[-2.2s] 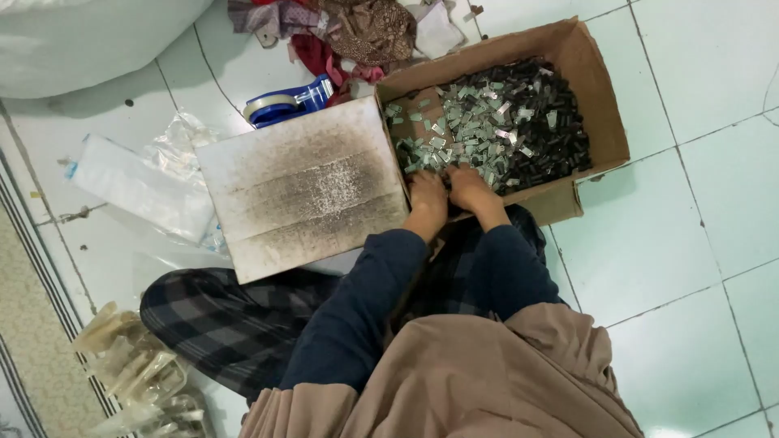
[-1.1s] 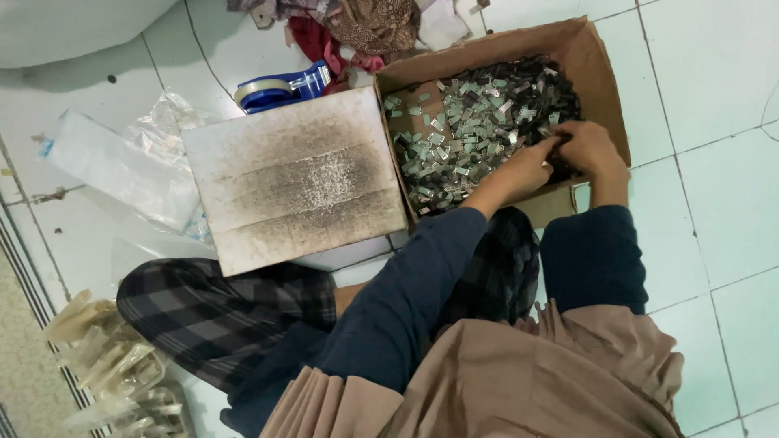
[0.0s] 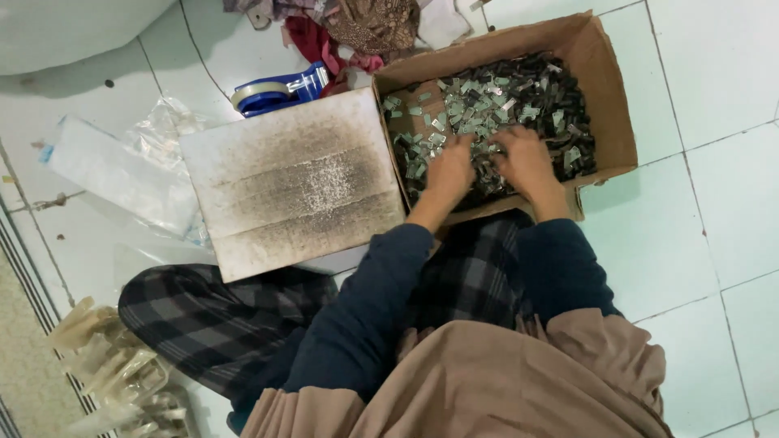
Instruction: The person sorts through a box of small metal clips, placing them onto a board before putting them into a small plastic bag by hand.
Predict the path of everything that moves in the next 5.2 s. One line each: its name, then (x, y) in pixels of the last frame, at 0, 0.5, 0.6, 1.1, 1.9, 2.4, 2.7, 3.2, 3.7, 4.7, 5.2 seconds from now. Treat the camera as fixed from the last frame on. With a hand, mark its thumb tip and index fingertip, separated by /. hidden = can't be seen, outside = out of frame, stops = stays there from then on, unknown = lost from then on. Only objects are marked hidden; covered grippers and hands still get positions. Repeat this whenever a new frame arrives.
left hand: (462, 166)/(472, 136) (425, 140)/(433, 133) (425, 138)/(432, 135) (427, 130)/(431, 130) (430, 124)/(433, 127) (431, 122)/(435, 123) (430, 124)/(435, 124) (428, 121)/(434, 122) (433, 121)/(439, 120) (427, 111)/(439, 102) (405, 83)/(417, 67)
right hand: (498, 157)/(491, 141) (437, 201)/(426, 193) (446, 205)/(430, 194) (479, 170)/(470, 162) (453, 199)/(443, 176) (487, 186)/(494, 175) (575, 140)/(583, 130) (438, 196)/(442, 190) (502, 183)/(508, 170) (475, 127)/(479, 99) (482, 122)/(480, 118)

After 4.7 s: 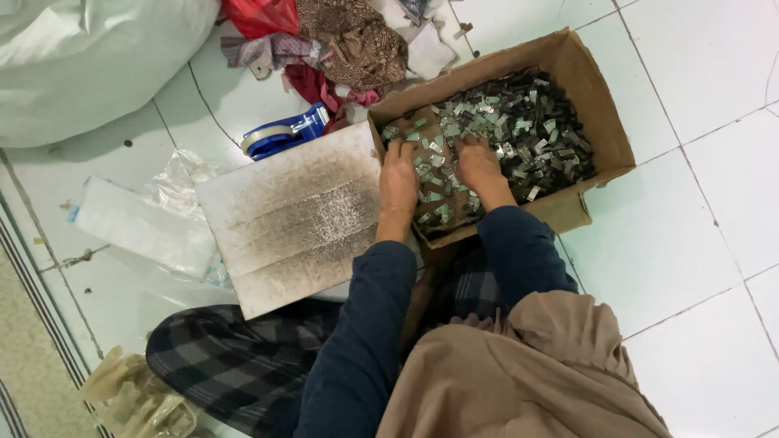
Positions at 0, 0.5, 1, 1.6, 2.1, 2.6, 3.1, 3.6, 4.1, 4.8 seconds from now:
bunch of small metal clips: hidden hidden (447, 165) (452, 174) (449, 170) (445, 165) (407, 163) (297, 200) (291, 206) (291, 206)
left hand: (406, 155)/(416, 147) (383, 133)/(391, 119) (447, 139)/(442, 144) (422, 150)/(452, 144) (414, 149)/(441, 140) (401, 144)/(431, 130) (367, 158)/(392, 141) (242, 190)/(249, 168) (429, 180)/(415, 152) (427, 181)/(422, 168)
right hand: (456, 165)/(456, 140) (461, 160)/(459, 156) (457, 163)/(461, 150) (479, 162)/(480, 140) (484, 163)/(490, 132) (472, 160)/(468, 138) (418, 168)/(411, 151) (332, 170)/(317, 165) (426, 170)/(415, 145) (435, 169)/(426, 166)

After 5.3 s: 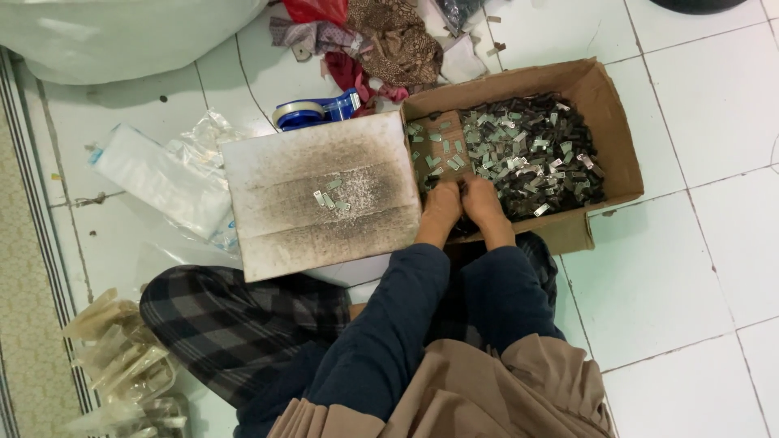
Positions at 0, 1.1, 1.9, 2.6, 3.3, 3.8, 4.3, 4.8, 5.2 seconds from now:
bunch of small metal clips: (461, 189) (454, 164) (461, 165) (412, 169) (351, 190) stops
left hand: (453, 194)/(453, 197) (450, 168)/(451, 142) (429, 142)/(449, 143) (380, 158)/(404, 148) (451, 178)/(457, 167) (441, 209)/(440, 200) (445, 201)/(448, 206) (467, 177)/(463, 170) (469, 169)/(465, 165)
right hand: (469, 191)/(463, 180) (459, 192)/(464, 173) (483, 168)/(484, 152) (427, 167)/(421, 154) (462, 182)/(460, 172) (461, 210)/(459, 212) (468, 205)/(465, 207) (483, 177)/(481, 156) (480, 167)/(480, 156)

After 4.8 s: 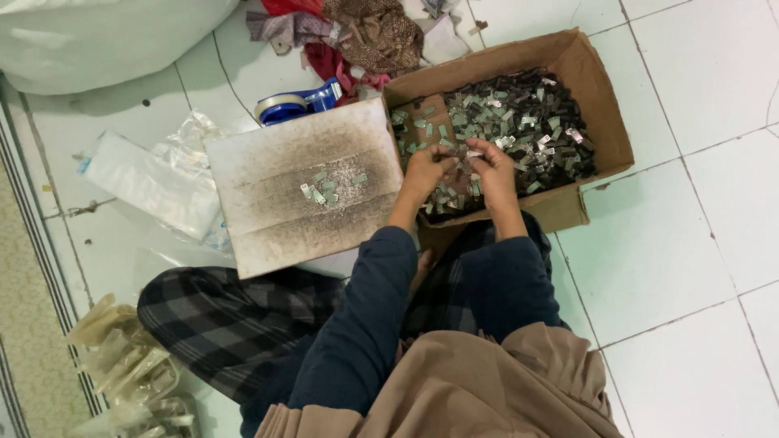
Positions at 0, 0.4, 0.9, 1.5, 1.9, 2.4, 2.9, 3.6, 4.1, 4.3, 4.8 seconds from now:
bunch of small metal clips: (460, 158) (456, 155) (448, 160) (323, 183) (314, 194) stops
left hand: (456, 161)/(453, 155) (458, 153)/(454, 149) (443, 154)/(443, 148) (304, 193)/(293, 166) (422, 171)/(429, 164) (416, 165)/(420, 163) (419, 162)/(420, 164) (422, 139)/(425, 132) (420, 136)/(427, 131) (416, 134)/(423, 127) (410, 122)/(425, 121)
right hand: (471, 160)/(468, 140) (468, 151)/(466, 139) (460, 152)/(458, 137) (338, 174)/(326, 164) (443, 167)/(436, 157) (433, 172)/(425, 162) (435, 162)/(430, 157) (445, 144)/(444, 141) (440, 150)/(433, 135) (440, 168)/(437, 156) (431, 186)/(434, 178)

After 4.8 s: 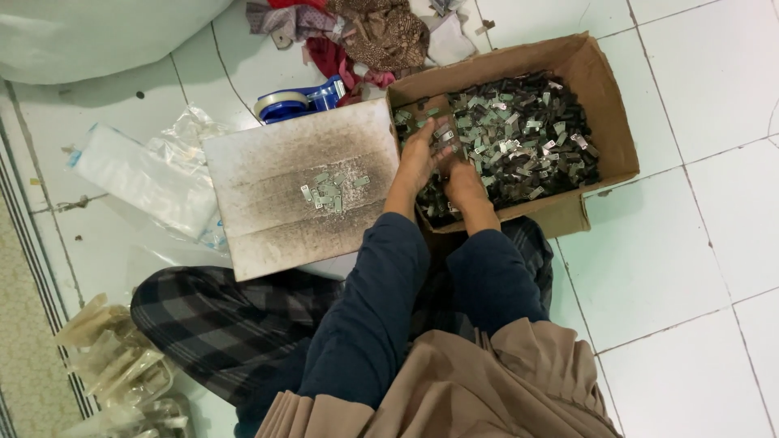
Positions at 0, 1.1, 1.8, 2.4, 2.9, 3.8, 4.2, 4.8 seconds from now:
bunch of small metal clips: (444, 136) (440, 136) (444, 154) (444, 145) (333, 183) (324, 198) stops
left hand: (431, 117)/(446, 116) (425, 118)/(438, 122) (443, 129)/(449, 144) (438, 143)/(438, 131) (318, 190)/(324, 174) (432, 164)/(449, 165) (423, 162)/(447, 161) (423, 154)/(442, 141)
right hand: (446, 183)/(449, 174) (442, 178)/(438, 178) (456, 151)/(458, 145) (496, 142)/(499, 138) (458, 160)/(458, 153) (447, 222)/(439, 199) (465, 195)/(458, 175) (446, 214)/(442, 191)

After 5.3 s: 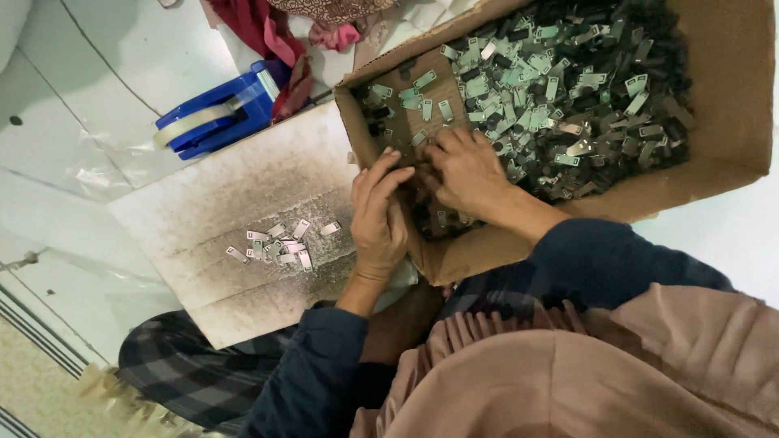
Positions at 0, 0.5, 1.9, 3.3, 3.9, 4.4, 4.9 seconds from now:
left hand: (390, 183)/(414, 168) (384, 185)/(414, 169) (388, 188)/(415, 176) (380, 190)/(406, 172) (383, 192)/(407, 175) (384, 193)/(394, 168) (382, 196)/(392, 163)
right hand: (424, 180)/(432, 157) (435, 218)/(448, 217) (470, 219)/(479, 208) (419, 204)/(423, 197) (404, 178)/(415, 166) (414, 140)/(421, 136) (445, 85)/(451, 92)

